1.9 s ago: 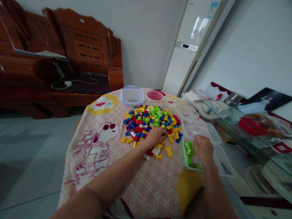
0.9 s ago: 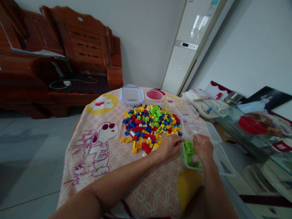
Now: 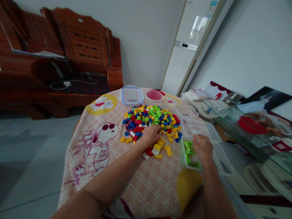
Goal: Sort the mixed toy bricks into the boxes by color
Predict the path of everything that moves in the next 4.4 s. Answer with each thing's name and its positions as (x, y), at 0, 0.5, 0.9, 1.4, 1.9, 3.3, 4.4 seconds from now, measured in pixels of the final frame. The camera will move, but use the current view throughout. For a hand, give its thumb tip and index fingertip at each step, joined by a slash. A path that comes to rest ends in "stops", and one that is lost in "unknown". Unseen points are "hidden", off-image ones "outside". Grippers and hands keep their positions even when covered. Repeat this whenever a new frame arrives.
left hand: (159, 134)/(159, 132) (176, 144)/(179, 142) (186, 156)/(191, 154) (182, 154)/(186, 155) (182, 154)/(186, 155) (186, 155)/(186, 154) (192, 159)/(182, 157)
right hand: (195, 139)/(192, 137) (195, 139)/(192, 137) (195, 138)/(192, 137) (190, 142)/(187, 142) (190, 147)/(187, 147) (186, 152)/(187, 145) (183, 152)/(184, 145)

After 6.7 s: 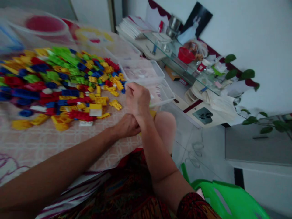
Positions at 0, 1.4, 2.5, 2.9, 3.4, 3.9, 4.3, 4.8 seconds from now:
small yellow brick: hidden (112, 95) (112, 95) (112, 95) (112, 95) (110, 96) (119, 87) (129, 78)
left hand: (144, 124)/(142, 123) (148, 134)/(144, 134) (146, 132)/(146, 132) stops
right hand: (128, 87)/(124, 92) (134, 67)/(131, 70) (115, 89)/(116, 95) (129, 74)/(130, 80) (118, 76)/(117, 82) (111, 96)/(116, 102) (113, 76)/(117, 84) (129, 74)/(127, 77)

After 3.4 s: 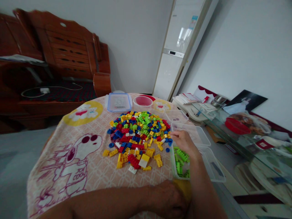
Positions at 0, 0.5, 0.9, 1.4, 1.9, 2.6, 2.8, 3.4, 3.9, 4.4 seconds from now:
small yellow brick: (160, 147) (158, 148) (167, 142) (177, 136) hidden hidden hidden hidden hidden hidden
small yellow brick: hidden hidden (159, 143) (159, 143) (157, 144) (166, 134) hidden hidden hidden hidden
long yellow brick: (158, 160) (158, 160) (158, 160) (158, 160) (158, 160) (158, 160) (158, 160) (158, 160) (158, 146) (175, 132)
right hand: (172, 136)/(169, 139) (160, 149)/(161, 155) (169, 136)/(169, 142) (179, 134)/(176, 135) (158, 147)/(162, 153) (167, 136)/(165, 139) (178, 133)/(175, 135) (157, 155)/(157, 155) (160, 148)/(158, 148) (175, 135)/(173, 134)

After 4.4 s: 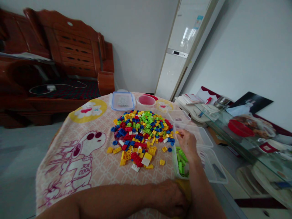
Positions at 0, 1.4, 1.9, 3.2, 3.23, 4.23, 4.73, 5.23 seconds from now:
small yellow brick: (165, 149) (165, 142) (181, 135) hidden hidden hidden hidden hidden
wide yellow brick: (152, 151) (152, 151) (152, 151) (153, 151) (153, 151) (183, 138) hidden hidden
small square yellow brick: (162, 162) (162, 162) (162, 162) (162, 162) (162, 162) (162, 162) (161, 161) (179, 139)
right hand: (177, 134)/(176, 134) (167, 143)/(163, 143) (179, 136)/(176, 133) (156, 155)/(152, 151) (156, 155)/(153, 151) (178, 137)/(176, 133) (162, 163)/(162, 163) (180, 137)/(178, 137)

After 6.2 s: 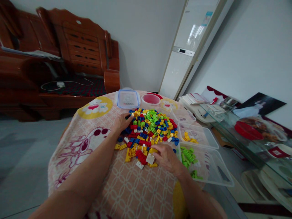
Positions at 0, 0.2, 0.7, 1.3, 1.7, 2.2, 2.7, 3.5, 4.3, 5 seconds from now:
large smooth yellow brick: (153, 150) (155, 148) (186, 132) (185, 134) hidden hidden hidden hidden hidden hidden
round yellow brick: (159, 145) (159, 145) (159, 145) (158, 145) (166, 141) (175, 136) (184, 140) hidden hidden hidden
long red brick: (141, 157) (141, 157) (141, 157) (141, 157) (141, 157) (141, 157) (141, 157) (152, 146) (162, 156) (161, 164)
wide white brick: (150, 159) (150, 159) (150, 159) (150, 159) (150, 159) (150, 159) (150, 159) hidden (167, 166) (168, 166)
right hand: (154, 154)/(149, 151) (157, 151)/(152, 146) (188, 134)/(186, 129) (161, 146)/(157, 147) (159, 151)/(157, 155) (178, 139)/(173, 138) (180, 137)/(176, 135) (152, 152)/(148, 146) (165, 149)/(159, 148) (162, 150)/(160, 152)

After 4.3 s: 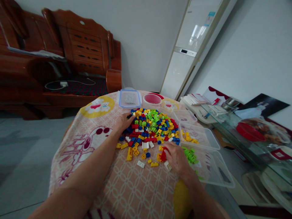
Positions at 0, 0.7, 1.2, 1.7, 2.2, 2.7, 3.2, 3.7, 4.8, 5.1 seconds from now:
long red brick: (163, 156) (162, 163) stops
small yellow brick: hidden hidden (165, 148) (174, 142) (184, 135) hidden hidden hidden hidden hidden
small square yellow brick: hidden (160, 150) (160, 150) (160, 150) (160, 150) (159, 150) (173, 143) (186, 136) hidden hidden
right hand: (166, 149)/(160, 148) (163, 150)/(161, 152) (168, 149)/(163, 148) (171, 144)/(167, 147) (187, 137)/(183, 135) (160, 150)/(158, 153) (167, 144)/(162, 145) (188, 138)/(184, 134) (158, 158)/(155, 159) (162, 151)/(158, 152)

